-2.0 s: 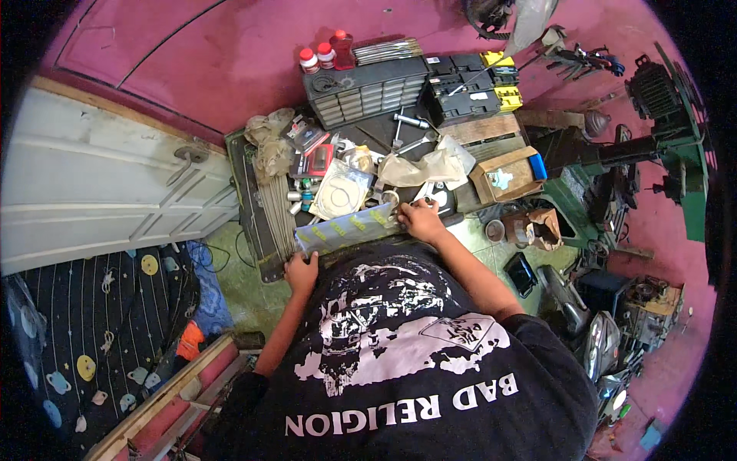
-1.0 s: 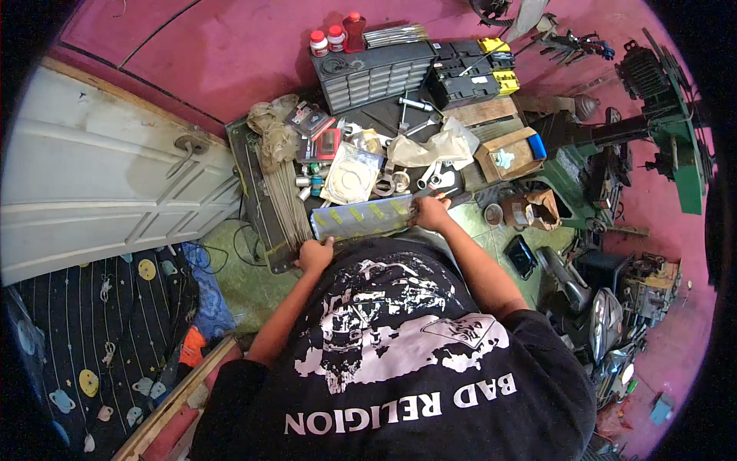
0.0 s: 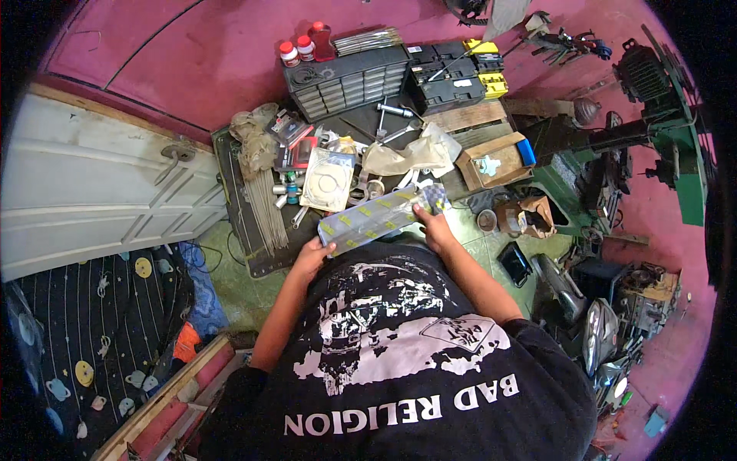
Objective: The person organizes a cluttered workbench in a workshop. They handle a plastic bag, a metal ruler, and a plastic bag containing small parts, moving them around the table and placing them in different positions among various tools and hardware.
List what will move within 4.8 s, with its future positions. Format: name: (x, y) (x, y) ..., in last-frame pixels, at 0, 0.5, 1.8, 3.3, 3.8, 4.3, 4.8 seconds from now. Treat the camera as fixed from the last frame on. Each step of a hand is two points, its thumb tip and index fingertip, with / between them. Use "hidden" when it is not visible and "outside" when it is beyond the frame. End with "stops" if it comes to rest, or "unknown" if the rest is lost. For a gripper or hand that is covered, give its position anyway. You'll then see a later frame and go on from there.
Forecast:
long blue plastic package with yellow print: (377, 217) (391, 205) (423, 210) (504, 170) (507, 177) (504, 170) (510, 170)
left hand: (333, 242)/(335, 239) (353, 241)/(352, 229) (380, 238)/(378, 224) (500, 182)/(489, 176) (503, 164)/(492, 154) (503, 165)/(494, 159) (508, 165)/(503, 161)
right hand: (413, 208)/(416, 201) (422, 193)/(418, 188) (475, 183)/(469, 172) (518, 156)/(517, 146) (520, 152)/(514, 142) (517, 145)/(511, 138) (521, 144)/(516, 139)

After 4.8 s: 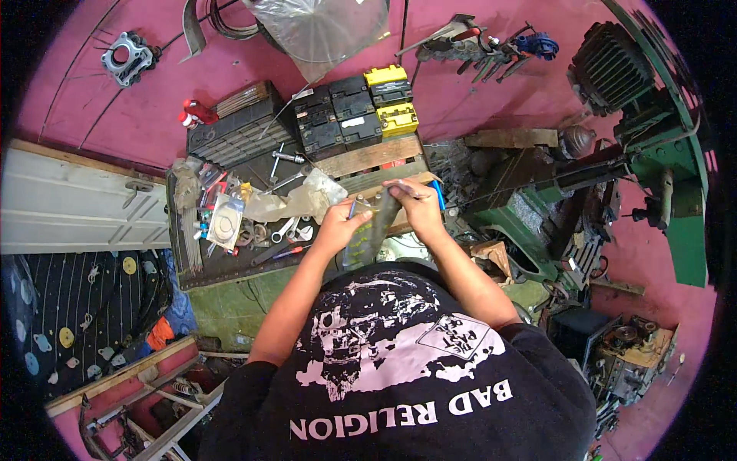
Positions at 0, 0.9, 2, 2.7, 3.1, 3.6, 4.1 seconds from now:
long blue plastic package with yellow print: (374, 222) (371, 228) (396, 205) stops
left hand: (373, 216)/(372, 210) (370, 219)/(363, 214) (387, 201)/(383, 192) (369, 208)/(361, 190) (358, 224)/(349, 225) (351, 221)/(349, 224) (358, 235)/(352, 238)
right hand: (391, 190)/(386, 184) (381, 207)/(382, 194) (435, 195)/(440, 194) (448, 196)/(444, 183) (445, 200)/(441, 185) (445, 202)/(444, 189) (454, 192)/(462, 190)

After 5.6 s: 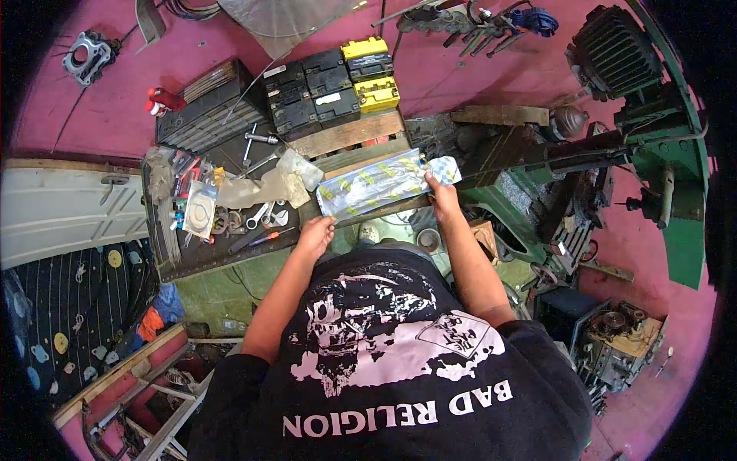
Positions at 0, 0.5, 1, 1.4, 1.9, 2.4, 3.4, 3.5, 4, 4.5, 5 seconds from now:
translucent beige plastic sleeve: (261, 189) (261, 189) (261, 189) (261, 189) (261, 189) (261, 189) (261, 189) (261, 189) (261, 189) (263, 189) (274, 197)
left hand: (331, 217)/(333, 217) (330, 206)/(330, 211) (328, 202)/(328, 205) (323, 192)/(327, 193) (324, 191)/(328, 189) (324, 190)/(327, 188) (324, 189)/(324, 185) (324, 189)/(324, 185) (309, 228)/(311, 225) (245, 238)/(237, 231) (240, 192)/(243, 193)
right hand: (427, 173)/(429, 171) (426, 176)/(428, 173) (426, 170)/(426, 171) (425, 163)/(425, 167) (423, 164)/(422, 167) (424, 164)/(422, 166) (438, 166)/(428, 166) (433, 171)/(428, 171) (425, 198)/(436, 197) (295, 203)/(301, 187) (302, 194)/(313, 197)

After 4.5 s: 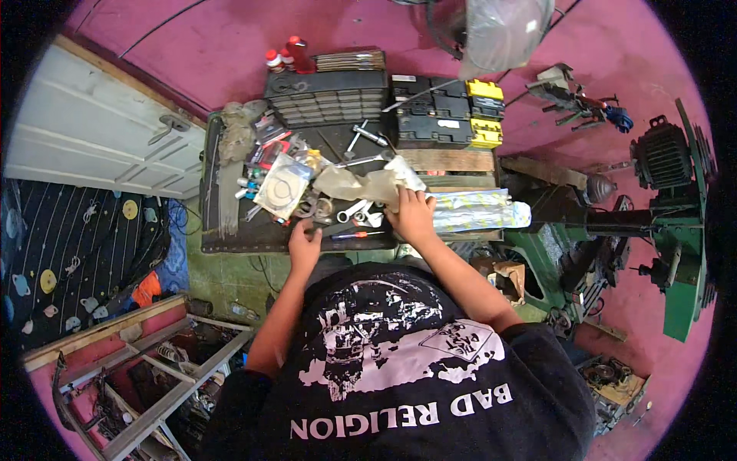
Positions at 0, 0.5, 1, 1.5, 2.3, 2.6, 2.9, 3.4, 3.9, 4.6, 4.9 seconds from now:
translucent beige plastic sleeve: (359, 186) (359, 197) (307, 241) (298, 235) (280, 232) stops
bundle of grey welding rods: (228, 196) (228, 196) (228, 196) (228, 196) (228, 196) (227, 187) (233, 195) (226, 194) (225, 193) (227, 176) (236, 167)
crumpled brown plastic bag: (237, 131) (237, 131) (237, 131) (237, 131) (237, 131) (237, 131) (237, 131) (237, 131) (229, 134) (247, 124) (259, 118)
left hand: (320, 229)/(310, 221) (330, 181)/(329, 184) (269, 228)/(275, 232) (262, 238)/(265, 234) (237, 228)/(235, 231) (248, 217)/(234, 205) (251, 221)/(223, 202) (238, 221)/(217, 210) (230, 216)/(221, 213) (226, 214)/(220, 211) (233, 198)/(225, 196)
right hand: (391, 208)/(400, 194) (392, 201)/(400, 207) (343, 242)/(344, 237) (330, 240)/(329, 225) (313, 209)/(325, 205) (251, 188)/(246, 182) (243, 181)/(232, 180) (230, 180)/(222, 179) (231, 181)/(232, 177) (236, 156)/(237, 154) (254, 143)/(256, 139)

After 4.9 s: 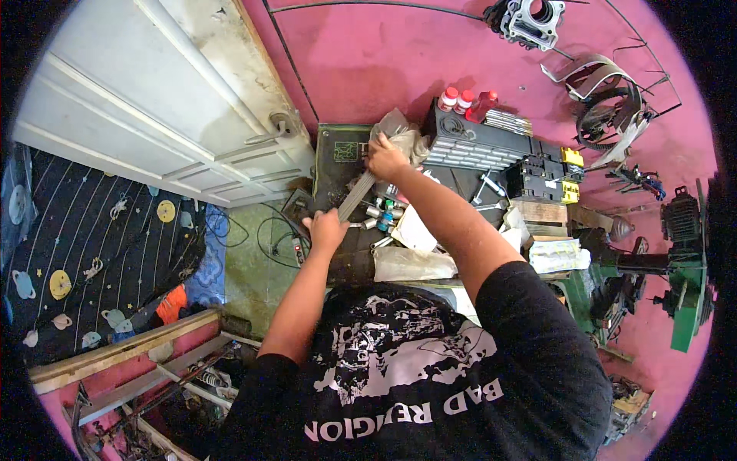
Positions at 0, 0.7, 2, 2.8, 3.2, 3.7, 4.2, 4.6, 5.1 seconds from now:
bundle of grey welding rods: (358, 192) (334, 218) (368, 220) (364, 229) (362, 233) (383, 233) (400, 232) (396, 233) (392, 238)
crumpled brown plastic bag: (403, 148) (391, 159) stops
left hand: (345, 225)/(335, 221) (309, 260)/(300, 250) (339, 198)/(356, 204) (368, 231)/(352, 211) (371, 237)/(364, 221) (375, 238)/(367, 218) (379, 242)/(374, 235) (370, 246)/(367, 234) (363, 252)/(359, 230)
right hand: (374, 169)/(373, 165) (360, 190)/(356, 184) (381, 227)/(379, 221) (369, 242)/(359, 230) (367, 265)/(354, 227) (364, 258)/(337, 235) (410, 229)/(413, 225) (411, 227)/(410, 221) (416, 238)/(409, 220)

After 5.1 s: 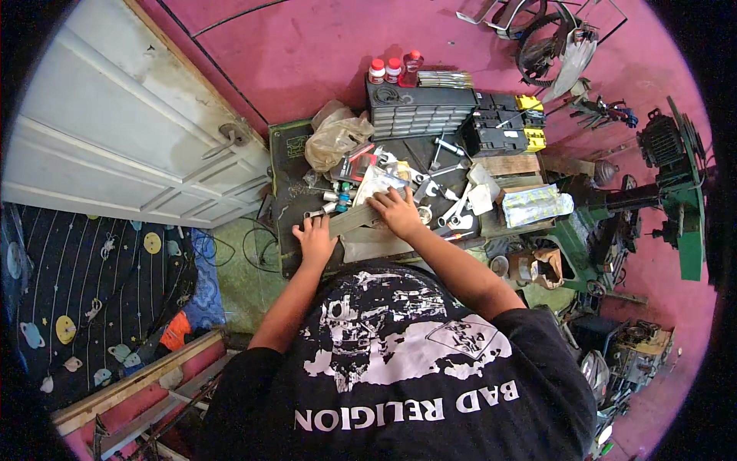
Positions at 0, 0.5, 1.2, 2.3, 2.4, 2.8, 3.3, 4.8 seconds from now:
bundle of grey welding rods: (357, 218) (357, 220) (353, 237) (355, 220) (354, 214) (368, 210) (366, 237) (366, 236)
left hand: (335, 238)/(326, 218) (334, 239)/(325, 222) (329, 250)/(323, 241) (330, 231)/(326, 223) (328, 228)/(323, 221) (344, 231)/(339, 221) (345, 248)/(337, 242) (350, 260)/(348, 248)
right hand: (382, 214)/(372, 198) (379, 222)/(373, 200) (375, 231)/(376, 227) (381, 212)/(381, 207) (380, 207)/(378, 202) (396, 201)/(394, 197) (395, 228)/(395, 224) (426, 260)/(424, 247)

